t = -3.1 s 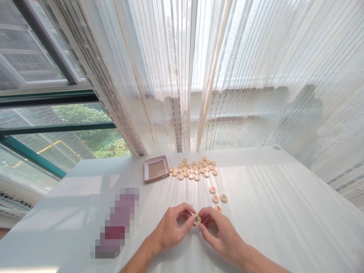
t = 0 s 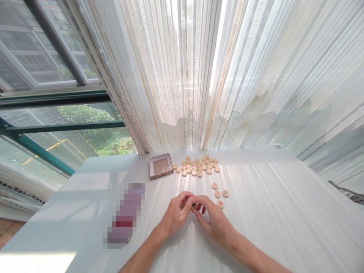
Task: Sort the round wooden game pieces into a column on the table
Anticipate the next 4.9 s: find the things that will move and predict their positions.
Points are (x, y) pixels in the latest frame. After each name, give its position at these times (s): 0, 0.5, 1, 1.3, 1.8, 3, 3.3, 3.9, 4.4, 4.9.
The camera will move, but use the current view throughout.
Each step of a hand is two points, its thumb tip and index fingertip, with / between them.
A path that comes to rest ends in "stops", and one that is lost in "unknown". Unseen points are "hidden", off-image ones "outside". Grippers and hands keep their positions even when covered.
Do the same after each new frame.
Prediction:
round wooden piece with black character: (195, 206) (197, 203) (197, 203) (198, 204) (198, 203) (208, 188) (209, 192) stops
round wooden piece with red character: (217, 170) (217, 170) (217, 170) (217, 170) (217, 170) (217, 170) (217, 170) (217, 170) (218, 171) (202, 206)
left hand: (193, 197)/(197, 203) (196, 202)/(197, 202) (198, 205)/(196, 202) (196, 201)/(195, 203) (196, 204)/(195, 201) (209, 190)/(210, 185) (208, 198)/(210, 192) (210, 197)/(209, 194) (207, 192)/(207, 190) (199, 204)/(200, 205)
right hand: (198, 210)/(190, 204) (198, 207)/(197, 202) (199, 207)/(197, 202) (199, 208)/(196, 203) (200, 206)/(196, 201) (228, 175)/(225, 178) (227, 177)/(224, 179) (227, 177)/(223, 176) (217, 170)/(217, 172) (205, 209)/(203, 209)

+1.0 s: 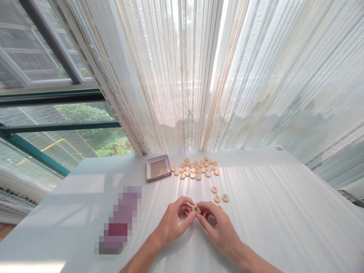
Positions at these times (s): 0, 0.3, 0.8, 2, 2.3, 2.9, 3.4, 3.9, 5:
round wooden piece with black character: (196, 209) (197, 211) (197, 209) (208, 193) (208, 198) stops
round wooden piece with red character: (216, 172) (216, 172) (216, 172) (216, 172) (216, 172) (216, 172) (218, 174) (201, 214) (197, 221)
left hand: (196, 212)/(195, 208) (195, 207)/(194, 209) (195, 211)/(194, 207) (208, 195)/(210, 190) (208, 203)/(210, 197) (209, 202)/(209, 199) (206, 197)/(207, 195) (197, 211)/(199, 212) (200, 230)/(200, 218)
right hand: (198, 214)/(195, 209) (198, 215)/(195, 209) (199, 213)/(195, 207) (228, 180)/(226, 182) (227, 181)/(225, 183) (228, 181)/(223, 180) (217, 174)/(217, 175) (204, 218)/(202, 217) (201, 218)/(199, 222)

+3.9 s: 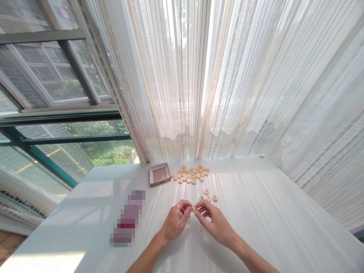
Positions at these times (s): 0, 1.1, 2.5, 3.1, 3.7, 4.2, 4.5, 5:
round wooden piece with red character: (195, 209) (192, 216) (192, 214) (191, 215) (192, 214) (192, 214) (195, 217) (194, 219)
left hand: (192, 207)/(193, 208) (194, 222)/(194, 213) (192, 217)/(192, 212) (192, 215)/(190, 214) (190, 214)/(191, 212) (192, 219)/(192, 212) (194, 223)/(194, 215) (194, 224)/(196, 216)
right hand: (196, 210)/(195, 211) (194, 211)/(193, 216) (194, 215)/(190, 209) (194, 215)/(190, 214) (195, 214)/(191, 212) (196, 213)/(191, 210) (193, 215)/(194, 217) (195, 211)/(196, 219)

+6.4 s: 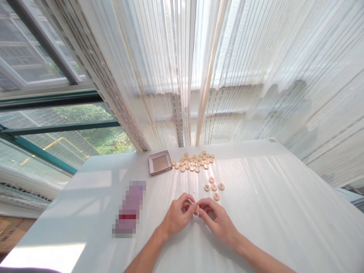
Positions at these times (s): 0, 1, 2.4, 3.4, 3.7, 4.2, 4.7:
left hand: (197, 203)/(195, 205) (198, 209)/(197, 202) (199, 212)/(198, 204) (194, 203)/(195, 205) (195, 209)/(195, 204) (197, 214)/(197, 206) (198, 218)/(198, 209)

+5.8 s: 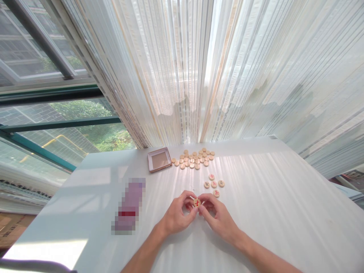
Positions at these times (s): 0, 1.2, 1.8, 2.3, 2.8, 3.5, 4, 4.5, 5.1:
round wooden piece with red character: (197, 203) (197, 204) (198, 206) (198, 208) (198, 205) (197, 204) (197, 209) (197, 204) (206, 196)
left hand: (198, 209)/(197, 201) (197, 207)/(197, 202) (198, 213)/(198, 204) (198, 214)/(198, 206) (198, 210)/(198, 203) (198, 208)/(196, 203) (197, 201)/(195, 204) (197, 206)/(197, 203) (198, 210)/(197, 203)
right hand: (199, 206)/(197, 202) (199, 205)/(197, 203) (199, 205)/(197, 205) (200, 203)/(199, 208) (200, 205)/(198, 204) (199, 206)/(196, 204) (199, 206)/(196, 206) (199, 204)/(197, 204) (210, 197)/(205, 192)

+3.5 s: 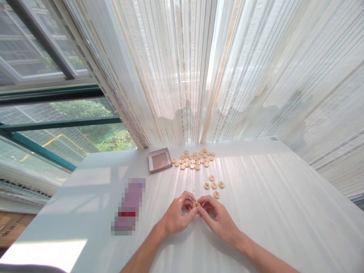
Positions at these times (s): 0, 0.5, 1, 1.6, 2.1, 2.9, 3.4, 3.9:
round wooden piece with red character: (197, 205) (197, 210) (197, 206) (206, 197) (215, 170) (204, 179) stops
left hand: (198, 209)/(196, 204) (197, 202)/(195, 205) (197, 207)/(197, 204) (197, 211)/(197, 204) (195, 203)/(196, 206) stops
right hand: (199, 207)/(196, 205) (199, 207)/(196, 207) (199, 206)/(197, 205) (210, 198)/(205, 193) (215, 168)/(213, 168) (203, 176)/(203, 177) (204, 176)/(205, 177) (209, 168)/(205, 168)

